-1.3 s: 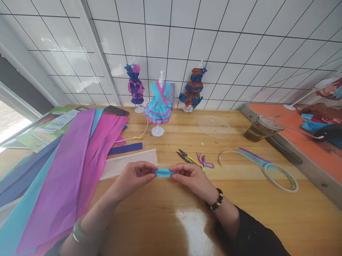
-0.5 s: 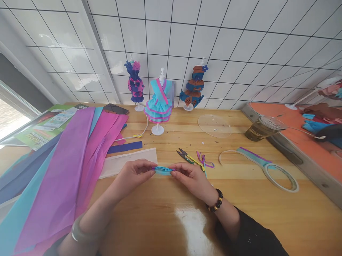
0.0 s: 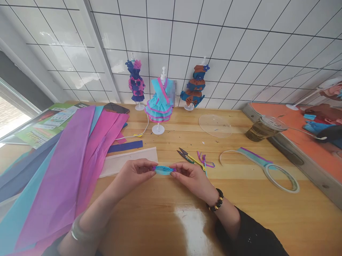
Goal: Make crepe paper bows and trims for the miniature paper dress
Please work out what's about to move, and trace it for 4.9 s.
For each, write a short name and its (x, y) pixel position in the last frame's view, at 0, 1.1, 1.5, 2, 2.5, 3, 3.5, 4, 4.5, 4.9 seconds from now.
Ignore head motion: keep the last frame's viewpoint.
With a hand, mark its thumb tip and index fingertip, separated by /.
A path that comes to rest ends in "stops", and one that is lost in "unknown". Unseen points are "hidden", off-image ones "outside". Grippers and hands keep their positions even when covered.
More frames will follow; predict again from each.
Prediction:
blue pleated crepe paper bow with purple edges: (164, 170) (164, 172) (163, 175) (163, 177) (161, 175) (167, 184) (164, 183) (161, 180) (163, 177) (163, 174)
left hand: (156, 173)/(159, 166) (157, 170)/(158, 171) (157, 170)/(158, 168) (158, 169)/(158, 165) (156, 165)/(156, 160) (162, 175)/(164, 169) (161, 174)/(163, 168) (164, 185)/(166, 166) (157, 177)/(167, 162) (158, 175)/(164, 159)
right hand: (172, 173)/(168, 169) (173, 172)/(170, 167) (172, 180)/(168, 182) (170, 184)/(162, 181) (170, 181)/(163, 178) (167, 180)/(167, 173) (165, 182)/(167, 173) (168, 184)/(163, 176) (171, 180)/(166, 173) (168, 181)/(166, 167)

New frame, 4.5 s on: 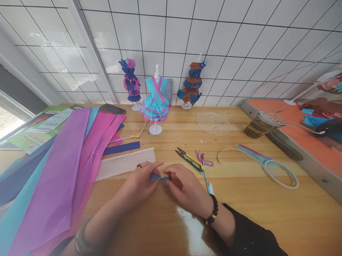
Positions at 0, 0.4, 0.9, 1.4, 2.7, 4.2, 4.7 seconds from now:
left hand: (155, 179)/(165, 163) (155, 176)/(161, 160) (155, 175)/(158, 159) (158, 175)/(158, 161) (159, 181)/(161, 179) (157, 182)/(162, 179) (158, 183)/(165, 180)
right hand: (169, 182)/(163, 175) (166, 182)/(163, 168) (170, 177)/(166, 164) (170, 177)/(165, 178) (167, 181)/(169, 182) (166, 181)/(168, 181) (168, 178)/(170, 182)

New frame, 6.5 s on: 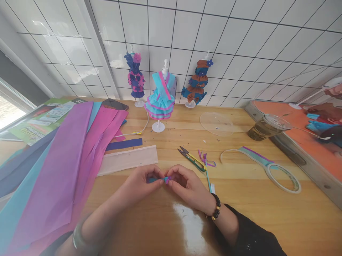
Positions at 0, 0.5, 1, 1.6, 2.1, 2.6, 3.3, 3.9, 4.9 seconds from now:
left hand: (164, 181)/(165, 182) (167, 187)/(169, 178) (163, 178)/(167, 177) (161, 178)/(164, 176) (165, 180)/(167, 178) (164, 180)/(165, 178) (163, 182)/(167, 182) (162, 182)/(167, 182) (164, 178)/(163, 175)

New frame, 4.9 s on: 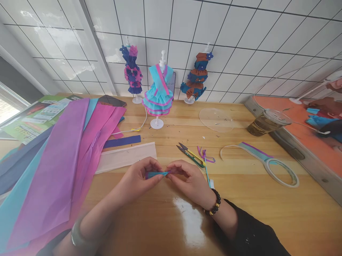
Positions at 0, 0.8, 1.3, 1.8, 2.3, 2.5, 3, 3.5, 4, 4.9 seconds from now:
left hand: (162, 175)/(162, 172) (160, 174)/(164, 171) (159, 175)/(165, 173) (161, 175)/(166, 170) (160, 175)/(162, 160) (159, 174)/(161, 156) (160, 174)/(165, 173) (157, 170)/(161, 171) stops
right hand: (170, 176)/(167, 170) (170, 176)/(168, 166) (166, 181)/(164, 164) (170, 173)/(166, 164) (172, 173)/(168, 163) (172, 173)/(167, 165) (171, 173)/(167, 166) (173, 171)/(169, 155) (170, 173)/(167, 168) (171, 171)/(165, 169)

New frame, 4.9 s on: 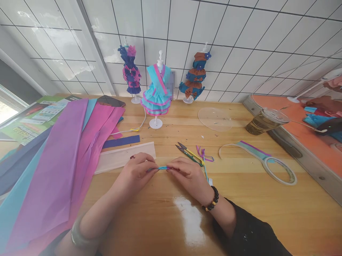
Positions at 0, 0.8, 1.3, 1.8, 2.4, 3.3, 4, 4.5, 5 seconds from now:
blue pleated crepe paper bow with purple edges: (163, 168) (161, 167) (165, 175) (162, 167) (162, 165) (165, 171) (164, 170) (163, 173) (164, 174)
left hand: (155, 168)/(159, 169) (155, 167)/(159, 167) (159, 173)/(163, 177) (158, 168)/(161, 169) (157, 167)/(161, 165) (160, 170)/(163, 171) (158, 172)/(162, 174) (159, 173)/(164, 174) (158, 174)/(163, 177)
right hand: (170, 170)/(164, 168) (171, 168)/(168, 156) (172, 166)/(169, 157) (167, 171)/(168, 156) (169, 169)/(169, 156) (170, 165)/(166, 163) (167, 175)/(165, 162) (170, 175)/(165, 174) (170, 177)/(164, 173)

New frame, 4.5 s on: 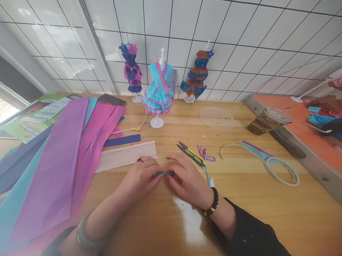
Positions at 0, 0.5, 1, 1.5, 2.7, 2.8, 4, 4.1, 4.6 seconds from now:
blue pleated crepe paper bow with purple edges: (165, 173) (165, 174) (166, 166) (166, 165) (165, 172) (165, 172) (158, 158) stops
tangle of purple paper scraps: (205, 154) (205, 154) (205, 154) (205, 154) (205, 154) (205, 154) (202, 150) (204, 148) (193, 125)
left hand: (160, 173)/(165, 174) (159, 173)/(164, 176) (159, 166)/(158, 151) (159, 170)/(159, 150) (157, 171)/(165, 170) (156, 171)/(165, 170) (155, 163)/(155, 163) (155, 164)/(155, 163) (154, 163)/(153, 163)
right hand: (172, 175)/(166, 174) (171, 177)/(165, 173) (174, 171)/(170, 171) (175, 169)/(171, 169) (170, 174)/(164, 173) (170, 174)/(163, 172) (213, 157)/(202, 154) (213, 150)/(204, 145) (219, 126)/(212, 122)

